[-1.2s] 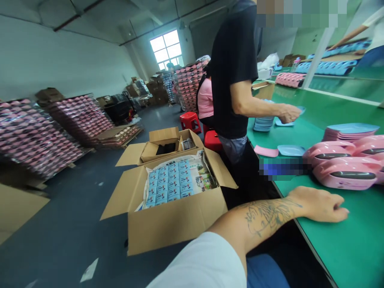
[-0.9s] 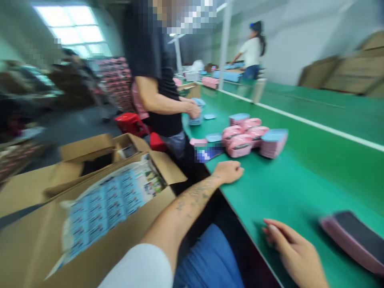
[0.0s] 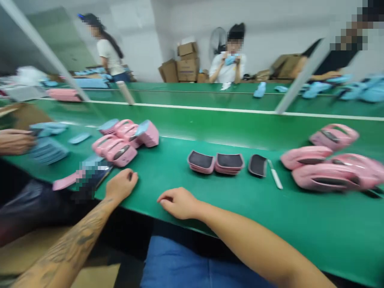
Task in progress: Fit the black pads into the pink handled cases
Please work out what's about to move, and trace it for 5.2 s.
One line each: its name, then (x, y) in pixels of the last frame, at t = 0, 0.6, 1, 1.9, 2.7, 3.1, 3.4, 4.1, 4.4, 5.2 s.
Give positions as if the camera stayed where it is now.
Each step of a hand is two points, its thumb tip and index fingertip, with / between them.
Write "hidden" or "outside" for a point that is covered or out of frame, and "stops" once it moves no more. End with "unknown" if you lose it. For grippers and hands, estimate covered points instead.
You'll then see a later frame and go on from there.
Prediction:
white-handled thin tool: (275, 176) (275, 176) (273, 168) (247, 181) (248, 183) (247, 185) (248, 183) (247, 184) (250, 186) (243, 193)
left hand: (137, 174)/(135, 178) (181, 153)/(180, 152) (193, 150)/(196, 146) (196, 150)/(199, 149) stops
right hand: (163, 203)/(157, 204) (215, 176)/(210, 177) (277, 171)/(277, 167) (240, 173)/(244, 181) (245, 174)/(239, 182) (244, 174)/(239, 183) (244, 174)/(238, 182) (243, 174)/(238, 183) (245, 176)/(240, 184) (236, 186)/(240, 195)

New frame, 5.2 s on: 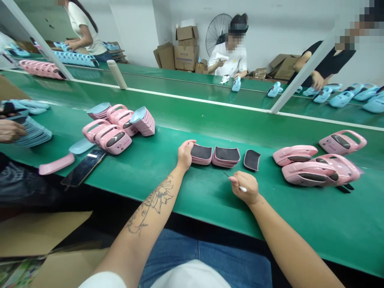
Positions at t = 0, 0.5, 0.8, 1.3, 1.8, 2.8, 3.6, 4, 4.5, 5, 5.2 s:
white-handled thin tool: (236, 184) (231, 182) (232, 183) (232, 179) (245, 179) (246, 171) (241, 171) (236, 170) stops
left hand: (192, 142)/(196, 142) (192, 141)/(196, 142) (192, 142)/(196, 142) (192, 142)/(195, 142) (192, 142)/(196, 142) (186, 143)/(187, 134) (217, 178)/(218, 174) (217, 174)/(218, 176) stops
right hand: (231, 178)/(233, 186) (224, 179)/(231, 188) (225, 179)/(231, 188) (227, 175)/(231, 185) (240, 168)/(232, 175) (249, 158)/(240, 170) (248, 157)/(241, 168) (240, 158)/(237, 168) (245, 154)/(238, 166) stops

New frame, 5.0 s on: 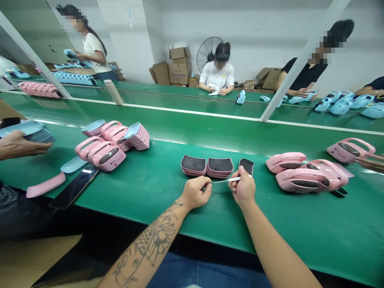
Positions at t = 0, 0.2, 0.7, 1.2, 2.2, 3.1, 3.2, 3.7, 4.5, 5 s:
left hand: (211, 185)/(212, 185) (212, 187)/(212, 187) (211, 186)/(211, 189) (211, 189)/(211, 190) (212, 191)/(209, 194) stops
right hand: (241, 165)/(235, 177) (239, 165)/(233, 177) (239, 165)/(233, 177) (236, 167)/(232, 179) (232, 168)/(228, 181) stops

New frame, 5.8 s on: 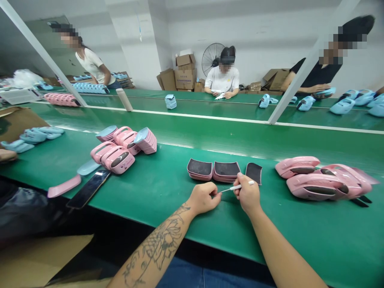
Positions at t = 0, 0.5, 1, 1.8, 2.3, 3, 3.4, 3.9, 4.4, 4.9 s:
left hand: (220, 195)/(215, 197) (219, 195)/(215, 197) (217, 194)/(212, 196) (218, 194)/(214, 195) (216, 195)/(217, 193) (216, 194)/(217, 193) (216, 192)/(219, 194) (216, 192)/(219, 194) (218, 193)/(219, 194) (220, 194)/(227, 191)
right hand: (238, 173)/(236, 185) (237, 173)/(235, 186) (237, 173)/(235, 187) (239, 173)/(236, 186) (241, 173)/(238, 185) (242, 173)/(238, 185) (240, 174)/(238, 184) (249, 171)/(241, 183) stops

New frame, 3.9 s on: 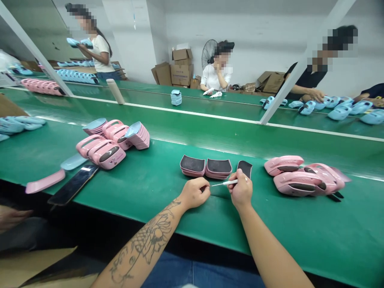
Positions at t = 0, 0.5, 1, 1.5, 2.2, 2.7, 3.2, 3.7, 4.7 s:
white-handled thin tool: (229, 182) (228, 183) (228, 183) (228, 184) (191, 273) (199, 276) (202, 278) (202, 282) hidden
left hand: (207, 188)/(209, 190) (209, 190)/(210, 190) (211, 190)/(218, 187) (212, 189)/(219, 187) (185, 270)/(192, 276) (190, 283)/(202, 270) (192, 286)/(201, 267) (191, 284)/(202, 270) outside/(207, 284)
right hand: (239, 169)/(231, 180) (237, 168)/(232, 180) (237, 169)/(233, 181) (237, 172)/(231, 179) (194, 272)/(195, 270) (204, 277)/(202, 275) (207, 278)/(206, 283) (211, 277)/(204, 287) (217, 282)/outside

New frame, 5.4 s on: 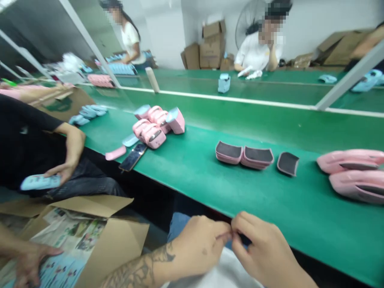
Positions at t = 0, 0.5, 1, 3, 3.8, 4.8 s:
white-handled thin tool: hidden hidden (224, 187) (253, 170) (258, 168) (256, 171)
left hand: (229, 235)/(229, 247) (244, 204)/(241, 212) (235, 165)/(235, 167) (186, 146)/(188, 148) stops

